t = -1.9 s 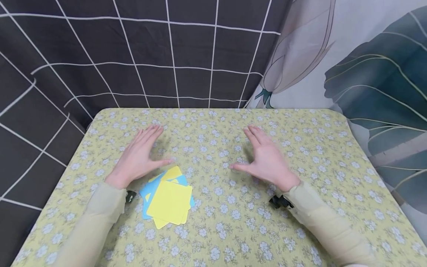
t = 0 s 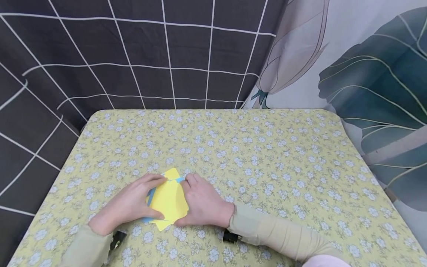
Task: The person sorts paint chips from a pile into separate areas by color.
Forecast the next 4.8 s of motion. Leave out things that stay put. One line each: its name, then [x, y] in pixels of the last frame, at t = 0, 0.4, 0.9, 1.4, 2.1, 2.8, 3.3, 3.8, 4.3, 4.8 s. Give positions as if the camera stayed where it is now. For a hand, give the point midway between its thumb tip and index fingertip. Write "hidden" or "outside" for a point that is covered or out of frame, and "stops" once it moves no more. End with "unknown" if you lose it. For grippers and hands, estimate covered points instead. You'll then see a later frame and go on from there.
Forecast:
yellow square paint chip: [169, 201] [171, 191] [176, 144] [178, 137] stops
blue square paint chip: [164, 202] [164, 202] [164, 202] [164, 202] [164, 202] [164, 202] [164, 202] [166, 202] [170, 198] [194, 176]
left hand: [168, 198] [168, 191] [170, 145] [173, 137] [171, 137] [165, 159] [166, 188] [166, 201] [168, 198] [189, 177]
right hand: [180, 207] [184, 194] [187, 144] [188, 136] [186, 138] [185, 156] [183, 182] [180, 202] [183, 200] [202, 179]

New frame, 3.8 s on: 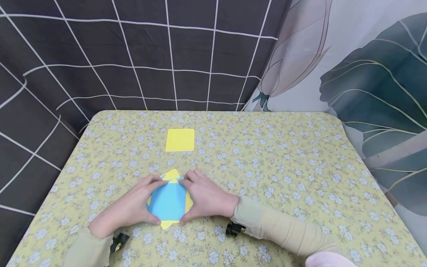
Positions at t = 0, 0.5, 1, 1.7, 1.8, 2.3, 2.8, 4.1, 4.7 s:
blue square paint chip: [167, 202] [172, 198] [195, 177] [233, 147] [235, 142] [240, 139] stops
left hand: [166, 202] [169, 198] [190, 178] [228, 148] [231, 143] [237, 140] [234, 137] [184, 167] [174, 203]
right hand: [181, 202] [184, 200] [203, 180] [241, 148] [244, 143] [248, 140] [246, 137] [212, 163] [185, 184]

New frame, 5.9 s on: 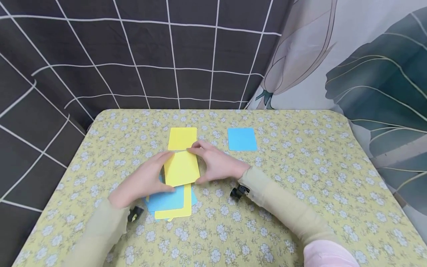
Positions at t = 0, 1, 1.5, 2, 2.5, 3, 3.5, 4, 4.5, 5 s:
yellow square paint chip: [181, 168] [183, 138] stops
blue square paint chip: [166, 197] [166, 197] [166, 197] [166, 197] [166, 197] [166, 197] [166, 192] [168, 193] [171, 190] [179, 181]
left hand: [176, 171] [178, 138] [175, 139] [172, 150] [167, 163] [166, 181] [163, 193] [164, 192] [166, 192] [172, 182]
right hand: [193, 167] [193, 137] [192, 138] [191, 151] [185, 165] [179, 179] [178, 190] [179, 194] [182, 188] [190, 180]

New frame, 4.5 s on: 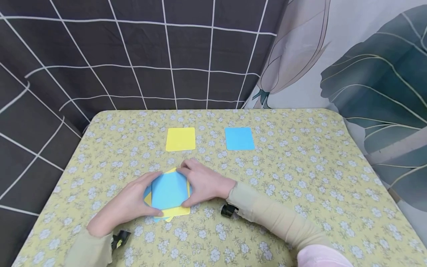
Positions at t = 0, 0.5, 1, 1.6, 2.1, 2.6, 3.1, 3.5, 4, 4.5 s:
blue square paint chip: [169, 191] [177, 181] [192, 172] [218, 163] [234, 157] [244, 129] [240, 136] stops
left hand: [164, 192] [170, 182] [185, 173] [213, 164] [229, 156] [240, 129] [238, 136] [237, 138] [237, 132] [220, 138]
right hand: [180, 188] [188, 180] [201, 173] [226, 164] [241, 156] [253, 129] [249, 136] [248, 136] [248, 132] [244, 136]

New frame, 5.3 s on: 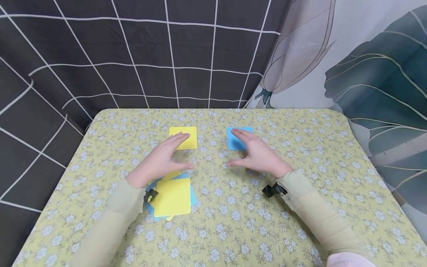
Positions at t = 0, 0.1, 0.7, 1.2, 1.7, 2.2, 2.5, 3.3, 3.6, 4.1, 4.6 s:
yellow square paint chip: [173, 197] [173, 197] [173, 197] [173, 197] [173, 197] [172, 196] [172, 196] [174, 190] [176, 184] [180, 156] [182, 132]
left hand: [193, 151] [191, 153] [178, 168] [175, 184] [172, 195] [173, 194] [174, 194] [173, 192] [173, 185] [177, 156] [180, 133]
right hand: [232, 147] [230, 148] [214, 159] [200, 170] [187, 186] [186, 196] [186, 196] [187, 190] [189, 184] [192, 155] [191, 132]

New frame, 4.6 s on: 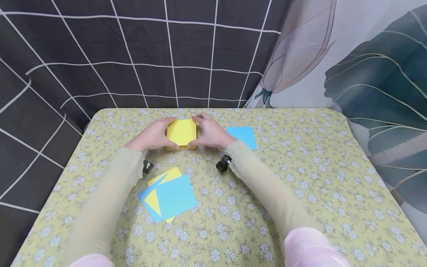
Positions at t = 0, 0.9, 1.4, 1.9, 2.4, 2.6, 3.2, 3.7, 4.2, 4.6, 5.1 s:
blue square paint chip: [176, 197] [176, 197] [176, 197] [176, 197] [176, 197] [176, 197] [173, 200] [173, 200] [174, 201] [178, 195] [197, 178]
left hand: [179, 132] [179, 136] [174, 147] [171, 165] [171, 186] [172, 194] [173, 199] [173, 199] [174, 200] [176, 195] [192, 178]
right hand: [191, 132] [191, 136] [191, 142] [189, 156] [187, 173] [187, 180] [187, 193] [187, 196] [188, 194] [191, 190] [206, 176]

